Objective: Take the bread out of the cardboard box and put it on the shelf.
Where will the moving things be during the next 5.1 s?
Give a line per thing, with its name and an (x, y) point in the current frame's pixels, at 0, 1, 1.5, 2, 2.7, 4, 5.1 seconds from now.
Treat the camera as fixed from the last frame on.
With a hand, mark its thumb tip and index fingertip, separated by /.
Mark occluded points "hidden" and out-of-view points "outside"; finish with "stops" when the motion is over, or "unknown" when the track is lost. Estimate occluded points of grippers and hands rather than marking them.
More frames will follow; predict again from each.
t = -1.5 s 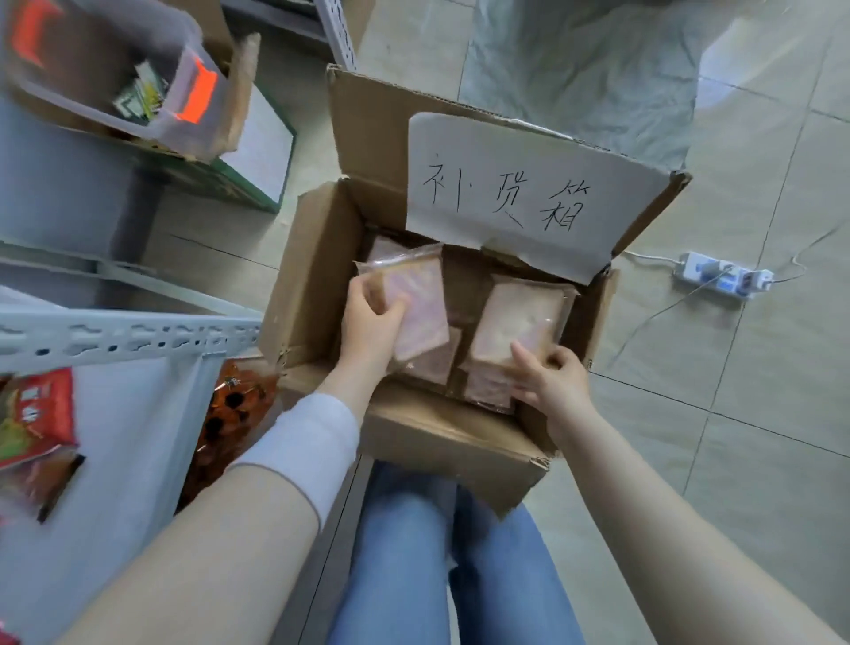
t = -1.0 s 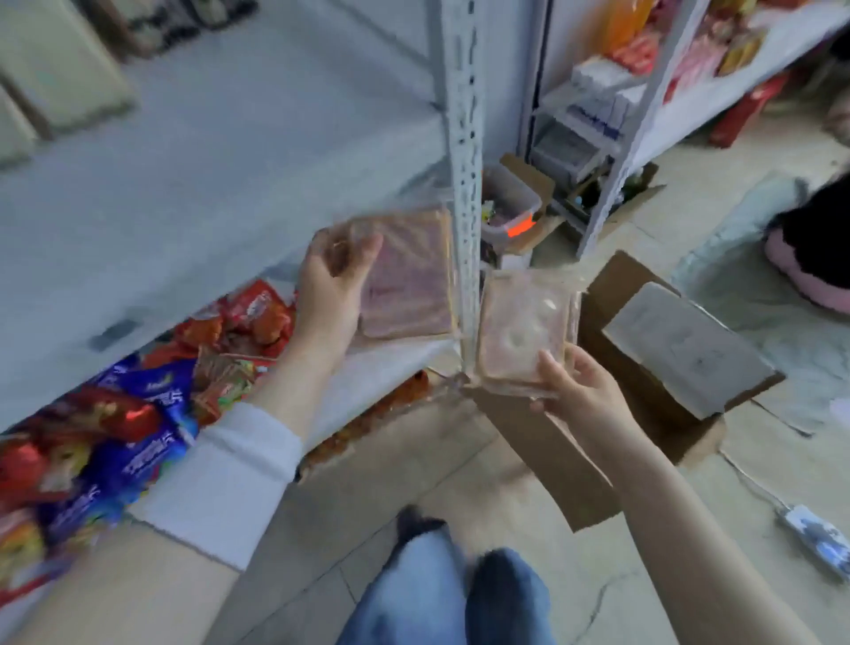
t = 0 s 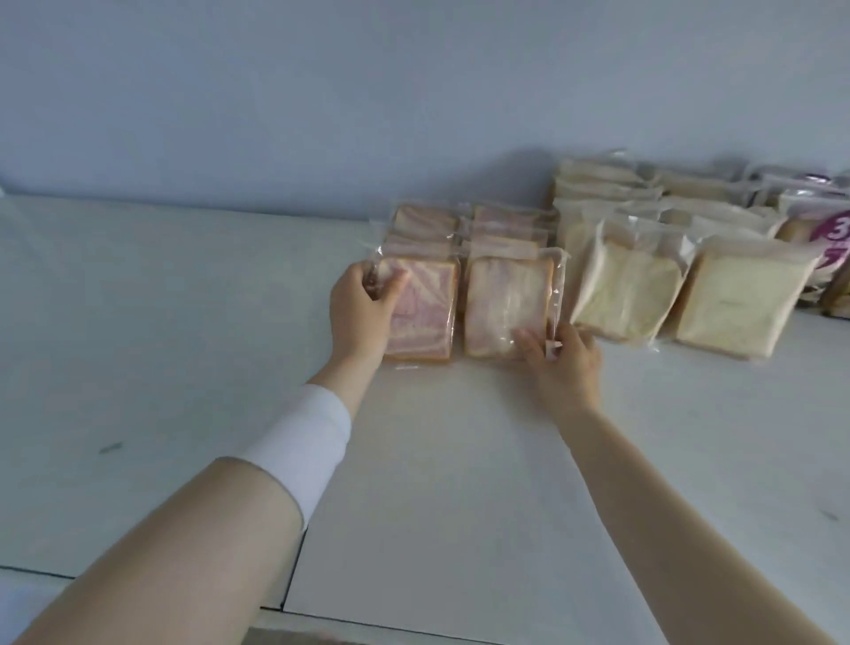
wrapped purple swirl bread: (417, 309) hidden hidden hidden hidden (416, 275) (416, 275)
wrapped pale purple swirl bread: (509, 306) hidden hidden hidden hidden (516, 284) (516, 284)
wrapped cream and purple bread: outside outside outside outside outside (517, 447) (420, 323)
wrapped purple swirl bread: outside outside outside outside outside outside (507, 358)
left hand: (401, 271)/(382, 275) outside outside outside outside (590, 527)/(585, 531) (401, 321)/(342, 276)
right hand: (516, 333)/(532, 334) outside outside outside outside outside (549, 403)/(613, 368)

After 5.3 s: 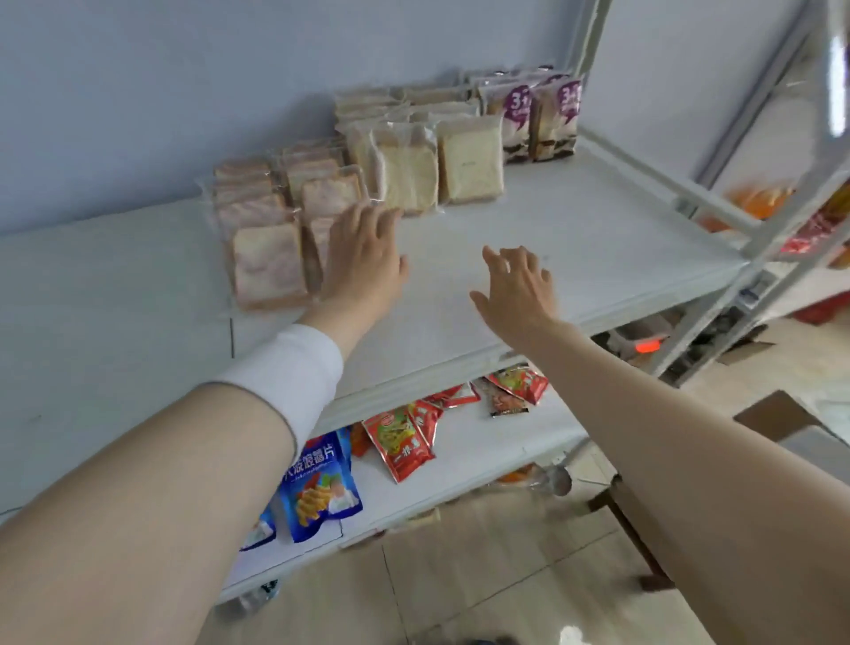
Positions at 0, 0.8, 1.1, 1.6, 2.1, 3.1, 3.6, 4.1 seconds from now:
wrapped purple swirl bread: (706, 477) (706, 477) (706, 477) (695, 486) (716, 485) (307, 309) (297, 290) (313, 310)
wrapped purple swirl bread: hidden hidden hidden (661, 511) (757, 577) (442, 282) (375, 256) (390, 275)
left hand: (400, 251)/(391, 203) outside (784, 478)/(775, 466) (704, 480)/(697, 454) (738, 480)/(718, 457) (306, 287)/(262, 269) (285, 267)/(215, 249) (173, 175)/(179, 179)
right hand: (472, 285)/(487, 244) outside (849, 550)/(843, 541) (667, 500)/(669, 517) (768, 561)/(767, 584) (449, 291)/(463, 270) (373, 271)/(401, 208) (269, 288)/(241, 202)

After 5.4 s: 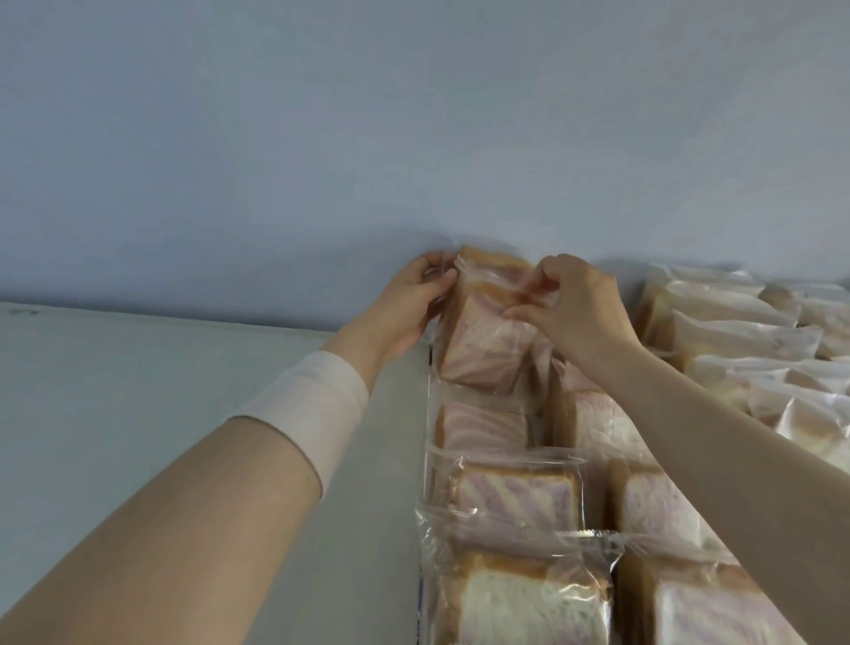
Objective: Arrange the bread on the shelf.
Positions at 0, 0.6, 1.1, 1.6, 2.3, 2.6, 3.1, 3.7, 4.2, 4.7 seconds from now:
wrapped purple swirl bread: (515, 495) (515, 495) (504, 492) (503, 427) (494, 389) (511, 347) stops
wrapped cream and purple bread: (525, 601) (525, 601) (525, 601) (525, 601) (527, 620) (508, 577) (498, 439) (495, 384) (503, 382) (503, 382)
wrapped purple swirl bread: outside outside outside outside outside outside outside (496, 454) (486, 448) (480, 476)
wrapped purple swirl bread: (486, 326) (485, 329) (504, 294) stops
wrapped purple swirl bread: (483, 428) (483, 428) (490, 416) (496, 331) (494, 307) stops
left hand: (454, 276)/(463, 261) (479, 384)/(437, 322) (494, 399)/(465, 360) (490, 315)/(474, 286) (529, 604)/(493, 534) (489, 534)/(474, 499) (492, 407)/(459, 374) (544, 491)/(472, 382) (510, 481)/(398, 371) (607, 300)/(610, 296)
right hand: (501, 312)/(520, 297) (509, 308)/(512, 260) (514, 501)/(502, 430) (510, 393)/(528, 356) (509, 357)/(525, 309) (544, 481)/(547, 393) outside/(558, 610) (525, 456)/(536, 362) (626, 402)/(630, 323) (658, 395)/(660, 343)

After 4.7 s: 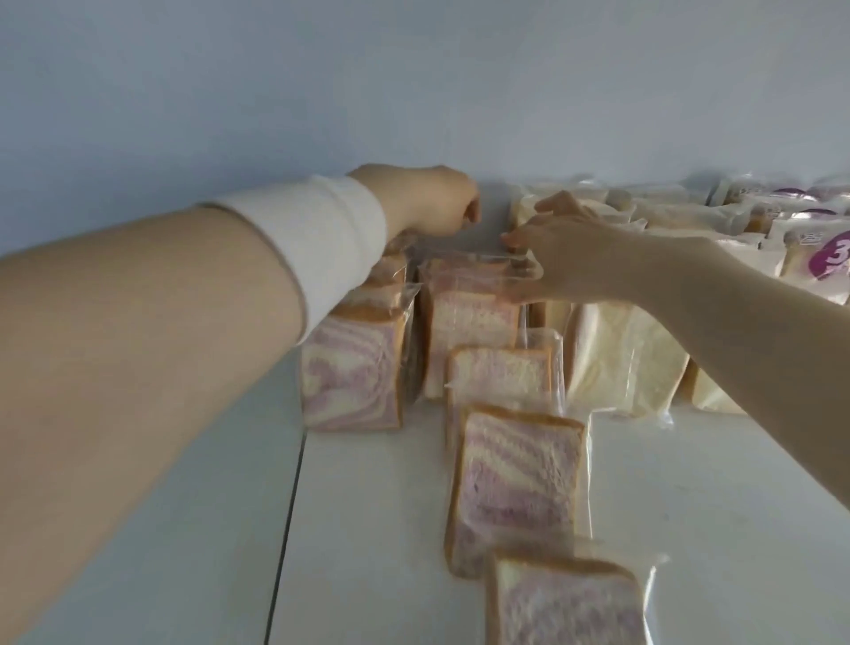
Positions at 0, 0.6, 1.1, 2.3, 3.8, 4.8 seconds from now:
wrapped pale purple swirl bread: (502, 379) (502, 379) (502, 379) (502, 379) (511, 363) (489, 262)
wrapped purple swirl bread: (518, 489) (518, 489) (518, 489) (518, 489) (507, 420) (488, 297)
wrapped purple swirl bread: (568, 605) hidden hidden hidden (546, 541) (497, 373)
wrapped purple swirl bread: (467, 273) (468, 280) (470, 281) (475, 211) (459, 201) (459, 201)
wrapped pale purple swirl bread: (473, 326) (477, 306) (476, 308) (472, 291) (467, 230) (467, 230)
left hand: (462, 217)/(473, 216) (481, 262)/(455, 257) (487, 263)/(468, 257) (468, 246)/(479, 214) (523, 369)/(503, 329) (465, 300)/(488, 271)
right hand: (493, 289)/(508, 249) (479, 312)/(492, 253) (476, 314)/(490, 254) (475, 315)/(498, 245) (551, 601)/(574, 414) (507, 406)/(551, 314)

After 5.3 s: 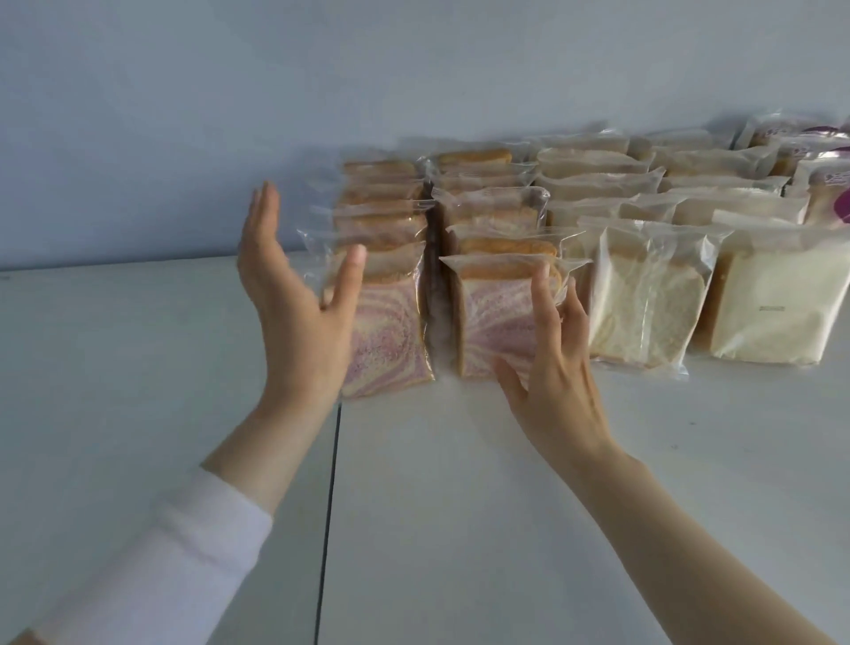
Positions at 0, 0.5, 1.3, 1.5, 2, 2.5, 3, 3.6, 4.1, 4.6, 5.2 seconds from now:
wrapped cream and purple bread: (382, 261) (382, 261) (391, 241) (394, 234) (396, 249) stops
wrapped purple swirl bread: (385, 335) (398, 315) (399, 306) (401, 302) (399, 307) (426, 297) stops
wrapped purple swirl bread: (509, 323) (495, 310) (498, 301) (501, 303) (509, 308) (611, 327) stops
wrapped white bread: (645, 303) (645, 303) (645, 303) (645, 303) (645, 303) (645, 303) (641, 293) (623, 288) (625, 282) (610, 275) (610, 295)
wrapped white bread with date stamp: (774, 302) (774, 302) (774, 302) (774, 302) (774, 302) (774, 302) (768, 298) (780, 283) (790, 291) (790, 291) (750, 284)
left hand: (356, 242)/(269, 191) (403, 301)/(354, 247) (415, 340)/(335, 259) (420, 340)/(339, 258) (420, 312)/(339, 247) (696, 335)/(711, 215) (637, 302)/(632, 221) (618, 292)/(631, 180) (628, 284)/(634, 158) (609, 272)/(618, 179) (757, 293)/(769, 193)
right hand: (501, 354)/(532, 268) (496, 336)/(520, 259) (491, 335)/(536, 254) (490, 336)/(532, 255) (499, 332)/(573, 253) (750, 338)/(829, 239) (739, 337)/(809, 229) (630, 326)/(769, 242) (650, 359)/(694, 292) (634, 307)/(642, 277) (740, 334)/(771, 284)

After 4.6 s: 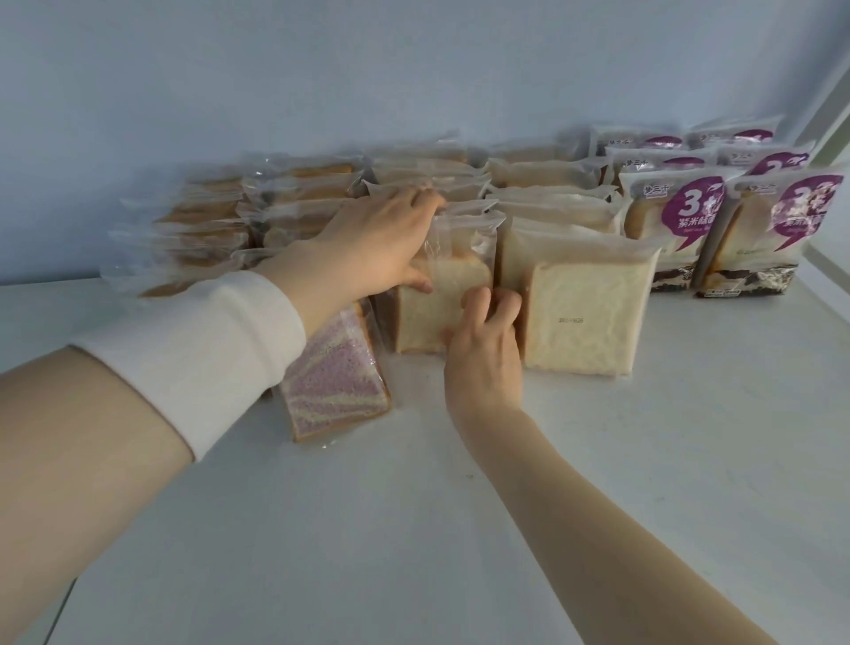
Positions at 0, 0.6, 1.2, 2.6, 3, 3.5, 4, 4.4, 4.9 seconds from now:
wrapped purple swirl bread: (333, 374) (333, 374) (333, 374) (333, 374) (337, 443) (315, 335) (315, 335) (323, 343) hidden
wrapped white bread: (441, 293) (439, 313) (439, 313) (439, 313) (439, 313) (435, 303) (437, 309) (489, 327) hidden
wrapped white bread with date stamp: (582, 313) (573, 301) (557, 294) (566, 301) stops
left hand: (434, 290)/(440, 195) (573, 310)/(582, 207) (556, 283)/(553, 194) (392, 310)/(347, 268) (334, 419)/(258, 386) (317, 344)/(245, 289) (331, 356)/(244, 299) (525, 261)/(497, 183) (677, 227)/(676, 138)
right hand: (463, 325)/(471, 294) (571, 351)/(608, 298) (557, 330)/(578, 296) (477, 347)/(495, 304) (449, 368)/(464, 321) (452, 364)/(467, 311) (438, 363)/(454, 309) (625, 337)/(646, 296) (664, 289)/(696, 268)

